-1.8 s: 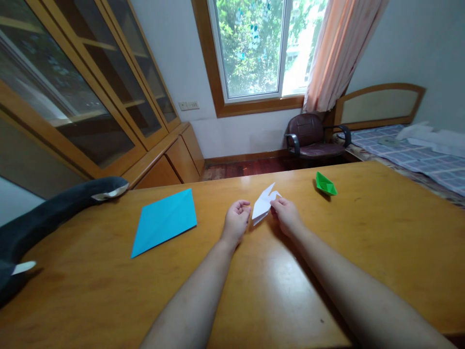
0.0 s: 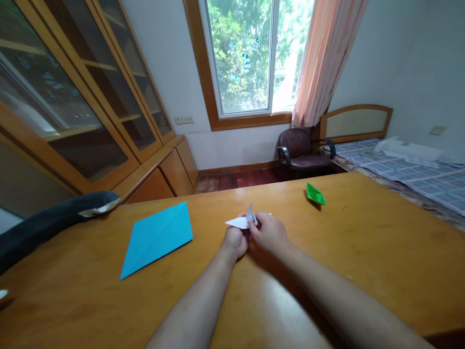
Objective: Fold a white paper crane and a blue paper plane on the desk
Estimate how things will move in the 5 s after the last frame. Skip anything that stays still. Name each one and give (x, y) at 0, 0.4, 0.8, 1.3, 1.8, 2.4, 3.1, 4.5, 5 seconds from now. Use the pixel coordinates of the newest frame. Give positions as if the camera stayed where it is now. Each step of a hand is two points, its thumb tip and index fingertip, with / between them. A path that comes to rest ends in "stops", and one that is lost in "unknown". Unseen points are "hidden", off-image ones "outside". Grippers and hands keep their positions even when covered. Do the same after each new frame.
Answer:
white paper crane: (247, 220) (256, 212) (284, 194) (288, 193) (289, 193) stops
blue paper sheet: (158, 238) (158, 238) (158, 238) (158, 238) (158, 238) (158, 238) (154, 236) (239, 222) (247, 222)
left hand: (249, 218)/(249, 217) (251, 222)/(245, 213) (252, 231)/(247, 215) (253, 230)/(247, 214) (253, 229)/(247, 215) (257, 231)/(251, 216) (202, 238)/(199, 222) (242, 242)/(242, 229) (252, 249)/(256, 237)
right hand: (250, 221)/(255, 228) (262, 209)/(265, 214) (288, 193)/(289, 197) (292, 191)/(293, 196) (290, 191)/(295, 194) (273, 203)/(274, 201) (269, 218)/(267, 221) (268, 217)/(263, 213) (261, 235)/(260, 239)

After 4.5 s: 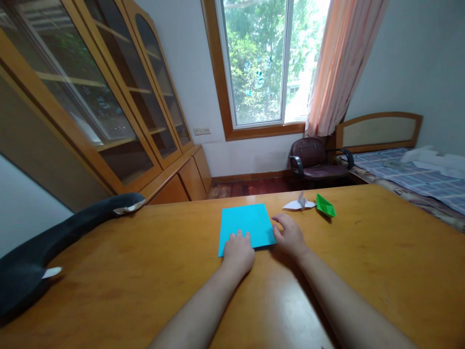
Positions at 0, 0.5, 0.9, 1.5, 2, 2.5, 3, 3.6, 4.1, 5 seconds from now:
blue paper sheet: (246, 228) (254, 228) (254, 228) (253, 225) (253, 222) (256, 224) (255, 223) (252, 219) (250, 218) (249, 232)
left hand: (248, 247)/(249, 236) (258, 255)/(262, 244) (243, 257)/(255, 245) (229, 243)/(241, 241) (238, 246)/(243, 248) (248, 251)/(248, 254) (244, 246)/(250, 244) (227, 234)/(237, 229) (230, 229)/(233, 228) (233, 225)/(224, 210)
right hand: (275, 225)/(270, 220) (267, 242)/(266, 246) (269, 243)/(267, 245) unknown

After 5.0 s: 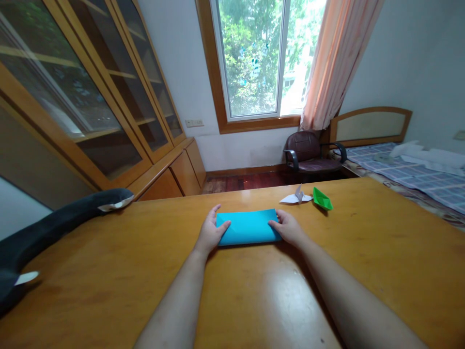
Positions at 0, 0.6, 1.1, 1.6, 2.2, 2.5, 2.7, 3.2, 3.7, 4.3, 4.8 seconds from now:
blue paper sheet: (248, 228) (248, 227) (249, 225) (247, 227) (238, 207) (236, 207) (239, 209) (253, 220) (252, 226) (244, 224) (247, 223)
left hand: (230, 220)/(220, 205) (231, 222)/(219, 205) (231, 221)/(218, 205) (231, 222)/(218, 206) (204, 206)/(198, 199) (204, 210)/(202, 207) (210, 212)/(208, 210) (232, 234)/(226, 207) (233, 234)/(231, 227) (227, 225)/(227, 220) (228, 233)/(229, 226)
right hand: (268, 222)/(266, 218) (269, 221)/(267, 218) (270, 218)/(271, 207) (268, 220)/(266, 212) (265, 225)/(263, 220) (266, 228)/(261, 221) (260, 230)/(256, 220) (273, 221)/(269, 212) (273, 224)/(267, 214) (268, 233)/(260, 215) (268, 233)/(261, 225)

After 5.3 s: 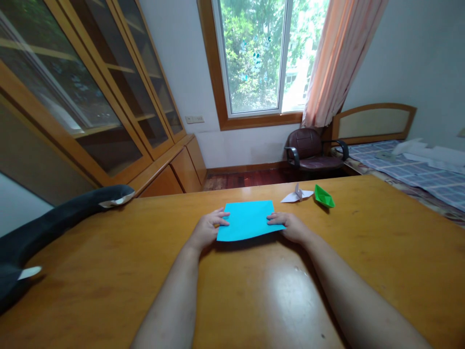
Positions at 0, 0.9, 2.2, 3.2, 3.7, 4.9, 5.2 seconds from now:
blue paper sheet: (248, 220) (249, 211) (250, 225) (252, 225) (246, 264) (255, 263) (252, 241)
left hand: (230, 230)/(230, 227) (231, 221)/(234, 217) (234, 229)/(232, 226) (217, 219)/(225, 224) unknown
right hand: (273, 229)/(266, 225) (274, 218)/(275, 221) (275, 220)/(274, 219) (279, 210)/(282, 214) (267, 231)/(268, 225) (264, 220)/(269, 220) (270, 214)/(271, 209)

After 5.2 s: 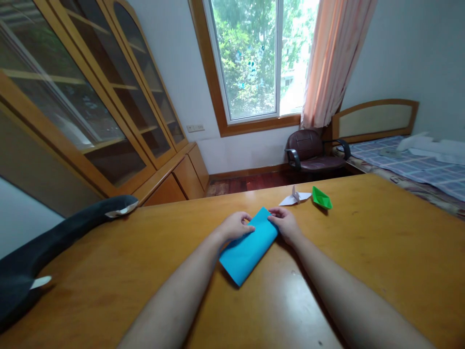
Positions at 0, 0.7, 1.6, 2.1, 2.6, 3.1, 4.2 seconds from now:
blue paper sheet: (251, 246) (246, 241) (246, 241) (245, 241) (245, 242) (245, 242) (253, 230)
left hand: (254, 229)/(253, 225) (259, 214)/(262, 208) (259, 213)/(261, 210) (259, 214)/(261, 211) (260, 215)/(263, 214) (260, 215)/(263, 214) (246, 219)/(248, 214)
right hand: (267, 217)/(269, 213) (264, 217)/(264, 213) (265, 219)/(265, 214) (265, 219)/(264, 214) (265, 218)/(264, 214) (265, 219)/(263, 214) (275, 211)/(279, 211)

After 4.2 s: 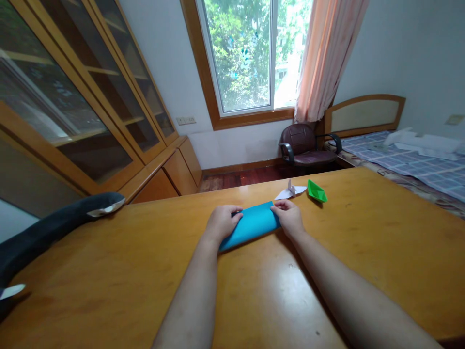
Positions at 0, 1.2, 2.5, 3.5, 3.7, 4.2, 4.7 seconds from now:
left hand: (242, 214)/(244, 210) (226, 219)/(224, 216) (226, 220)/(225, 218) (228, 224)/(231, 223) (229, 225)/(231, 224) (228, 228)/(235, 228) (242, 229)/(235, 230)

